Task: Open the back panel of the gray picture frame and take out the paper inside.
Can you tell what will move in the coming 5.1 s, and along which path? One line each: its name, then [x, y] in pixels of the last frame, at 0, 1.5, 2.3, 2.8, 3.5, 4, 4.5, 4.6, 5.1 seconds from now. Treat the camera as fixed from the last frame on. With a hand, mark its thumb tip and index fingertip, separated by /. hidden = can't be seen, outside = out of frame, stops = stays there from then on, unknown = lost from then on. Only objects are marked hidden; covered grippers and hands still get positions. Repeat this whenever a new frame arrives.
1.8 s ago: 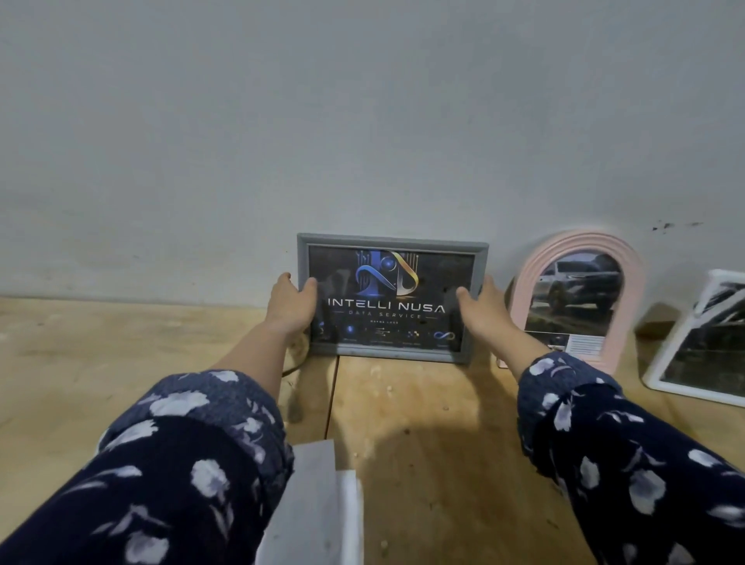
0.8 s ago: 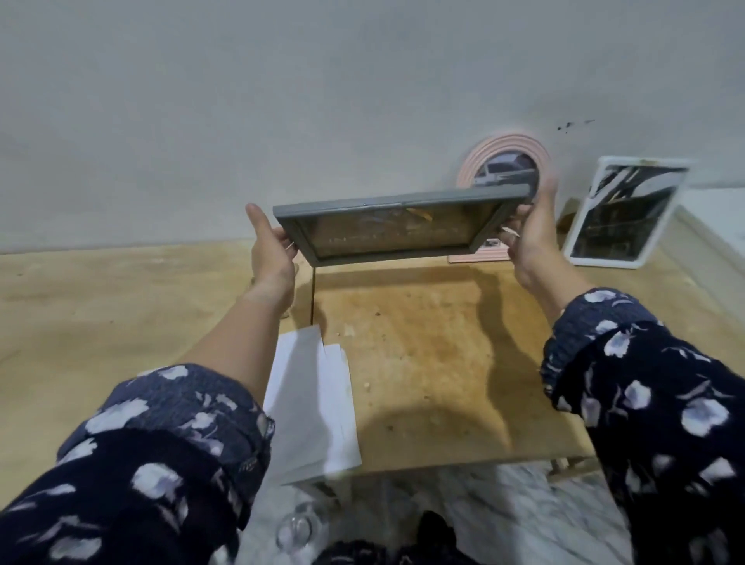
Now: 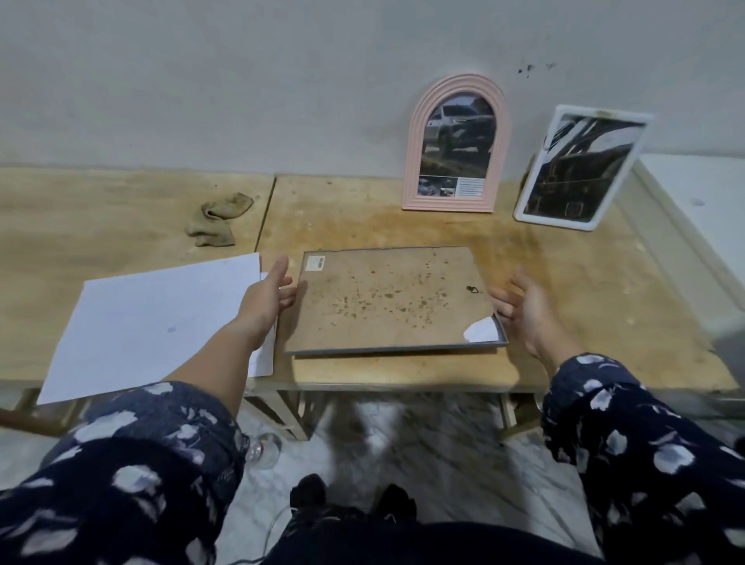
gray picture frame: [393, 299] [391, 308] [391, 305] [393, 306] [391, 311] [388, 305] [387, 305] [387, 304] [390, 314]
left hand: [286, 255]/[296, 280] [492, 320]/[468, 317] [480, 332]/[473, 282] [473, 336]/[464, 283] [451, 283]/[436, 281] [454, 287]/[428, 251] [432, 296]/[431, 249] [431, 296]/[428, 251] [434, 290]/[427, 247]
right hand: [516, 268]/[500, 279] [502, 336]/[489, 319] [501, 341]/[483, 313] [501, 332]/[484, 310] [485, 318]/[475, 307] [481, 322]/[473, 305] [479, 321]/[473, 301] [478, 320]/[473, 303] [468, 261]/[456, 230]

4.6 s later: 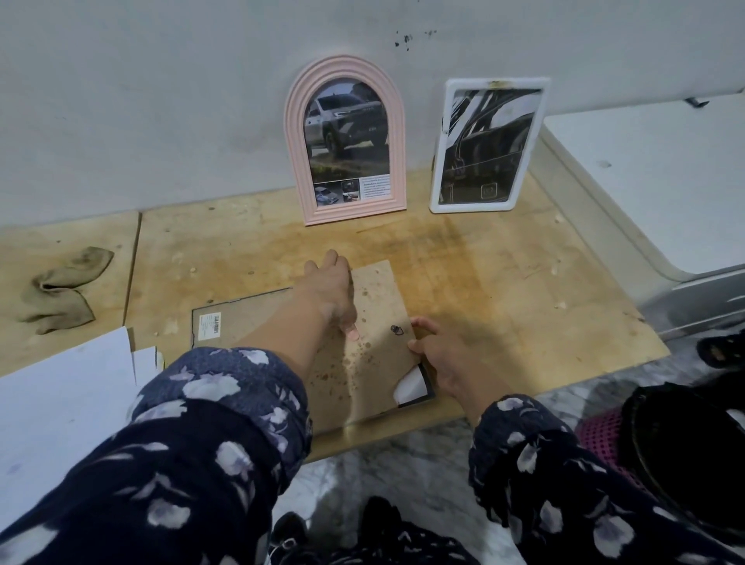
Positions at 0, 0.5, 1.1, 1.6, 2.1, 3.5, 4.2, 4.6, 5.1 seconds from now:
brown speckled backing board: [310, 344] [311, 349] [306, 359] [305, 357] [302, 354] [289, 361] [296, 361] [305, 354] [429, 305]
left hand: [352, 330]/[340, 276] [354, 321]/[339, 270] [321, 328]/[282, 285] [324, 347]/[288, 287] [323, 339]/[297, 279] [271, 374]/[243, 297] [274, 364]/[228, 286] [257, 342]/[179, 288] [323, 294]/[300, 276]
right hand: [409, 345]/[401, 326] [385, 281]/[366, 245] [365, 291]/[360, 268] [364, 294]/[358, 272] [365, 289]/[349, 273] [333, 292]/[317, 280] [372, 273]/[391, 265] [403, 290]/[408, 278] [535, 313]/[539, 302]

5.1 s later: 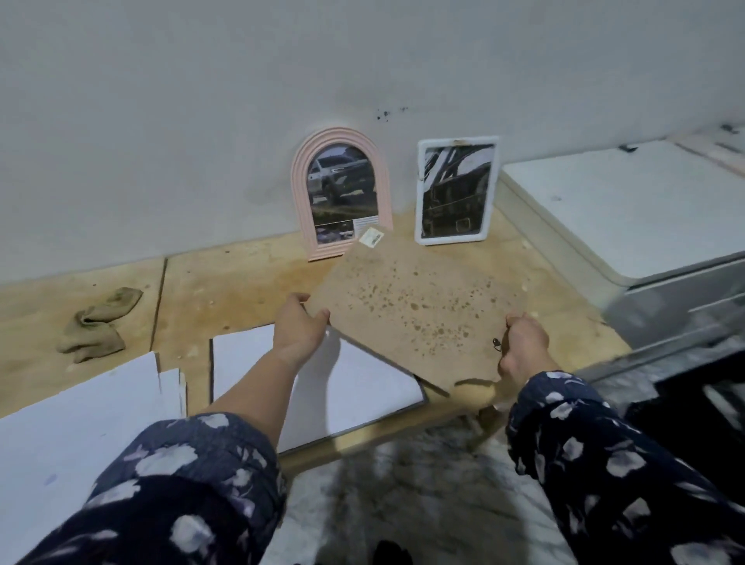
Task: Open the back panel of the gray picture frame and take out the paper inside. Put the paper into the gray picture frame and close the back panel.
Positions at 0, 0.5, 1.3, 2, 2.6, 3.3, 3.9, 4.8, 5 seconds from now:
brown speckled backing board: [413, 310] [517, 331] [515, 323] stops
paper with black logo print and white back: [309, 379] [309, 379] [309, 379] [315, 372] [316, 372] [307, 333] [48, 422] outside outside
left hand: [326, 310]/[306, 297] [444, 319]/[418, 311] [336, 322]/[324, 306] [273, 365]/[242, 345] [274, 366]/[241, 344] [220, 359]/[200, 362] outside outside outside
right hand: [508, 318]/[511, 311] [603, 372]/[605, 349] [435, 325]/[425, 307] [367, 327]/[380, 302] [370, 325]/[372, 316] [358, 279]/[360, 281] [139, 364]/[143, 358] outside/[5, 384] outside/[9, 360]

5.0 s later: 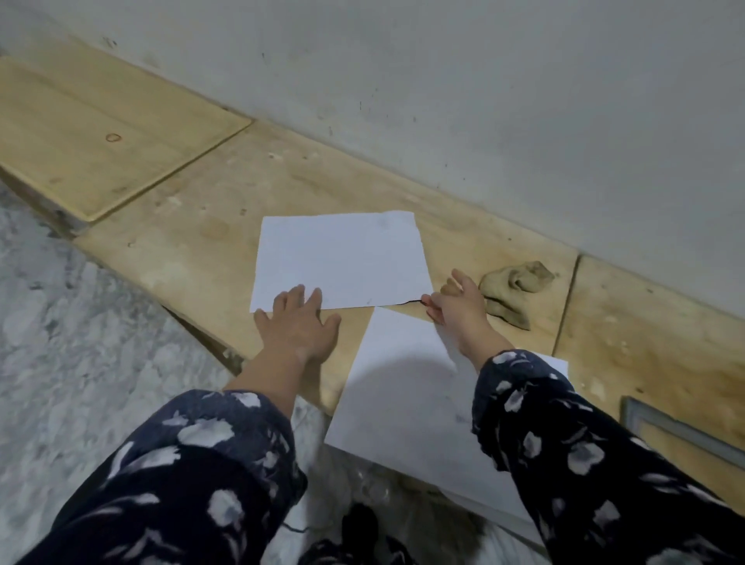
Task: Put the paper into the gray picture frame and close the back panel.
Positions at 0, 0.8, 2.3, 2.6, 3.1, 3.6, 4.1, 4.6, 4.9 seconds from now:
white paper with blue logo print: [431, 408] [450, 391] outside outside outside stops
left hand: [334, 310]/[316, 285] [418, 370]/[377, 331] [671, 505]/[651, 468] [696, 541]/[662, 473] outside outside outside outside outside
right hand: [431, 300]/[451, 274] [558, 374]/[567, 353] outside outside outside outside outside outside outside

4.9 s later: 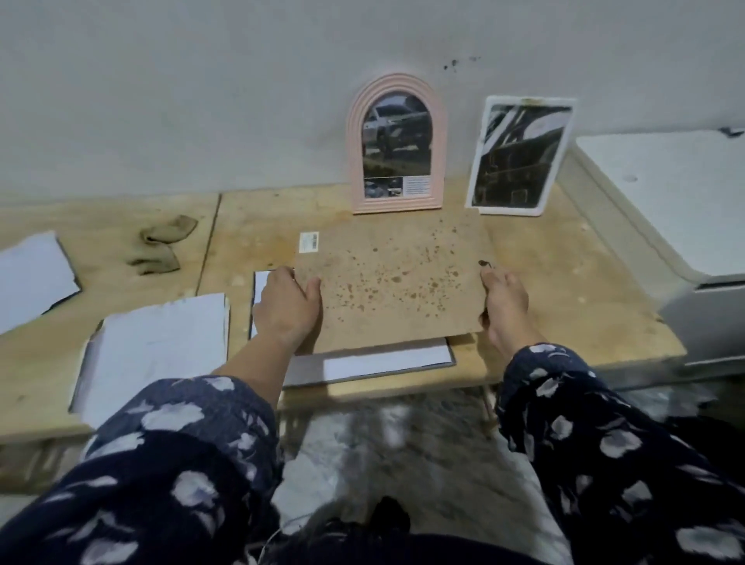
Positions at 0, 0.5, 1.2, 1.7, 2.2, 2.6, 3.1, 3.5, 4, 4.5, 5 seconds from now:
brown speckled backing board: [390, 283] [348, 305] [345, 312] [343, 316] [344, 314] [343, 312] [342, 313] [340, 310] [339, 312] [346, 316] [343, 318]
left hand: [314, 274]/[295, 278] [274, 321]/[250, 314] [299, 344]/[260, 326] [308, 362]/[260, 319] [351, 362]/[318, 307] [352, 365]/[339, 306] [377, 339]/[378, 289] [386, 332]/[398, 266] [387, 335]/[399, 268] [369, 312]/[361, 251] [363, 318]/[356, 259]
right hand: [485, 272]/[484, 270] [430, 279]/[438, 280] [419, 296]/[437, 296] [365, 339]/[382, 285] [357, 364]/[358, 305] [358, 363]/[354, 308] [434, 344]/[436, 317] [444, 348]/[435, 321] [432, 300]/[412, 272] [421, 274]/[401, 253] [380, 306]/[384, 257]

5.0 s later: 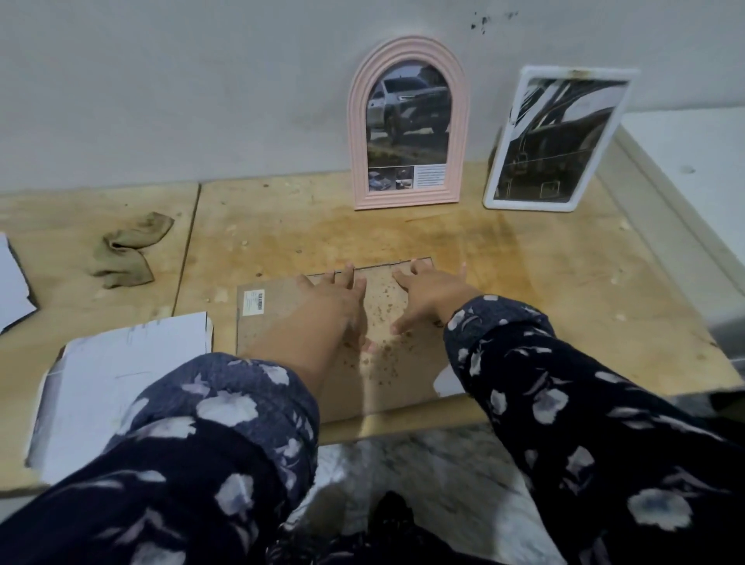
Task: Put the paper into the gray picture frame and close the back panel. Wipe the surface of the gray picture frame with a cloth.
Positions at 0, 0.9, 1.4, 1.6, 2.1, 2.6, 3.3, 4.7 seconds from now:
gray picture frame: [347, 341] [347, 341] [347, 341] [347, 341] [347, 343] [349, 337] [333, 246] [337, 283]
white paper with blue logo print: hidden hidden hidden hidden hidden hidden [333, 245] [337, 281]
left hand: [370, 343]/[360, 268] [287, 337]/[264, 276] [288, 344]/[268, 282] [290, 342]/[268, 279] [265, 349]/[225, 317] [224, 325]/[235, 341] [155, 245]/[216, 245] [147, 306]/[90, 273]
right hand: [390, 329]/[394, 266] [325, 305]/[312, 269] [326, 309]/[302, 280] [335, 312]/[300, 278] [407, 324]/[422, 289] [449, 283]/[444, 326] [513, 190]/[463, 203] [195, 256]/[189, 243]

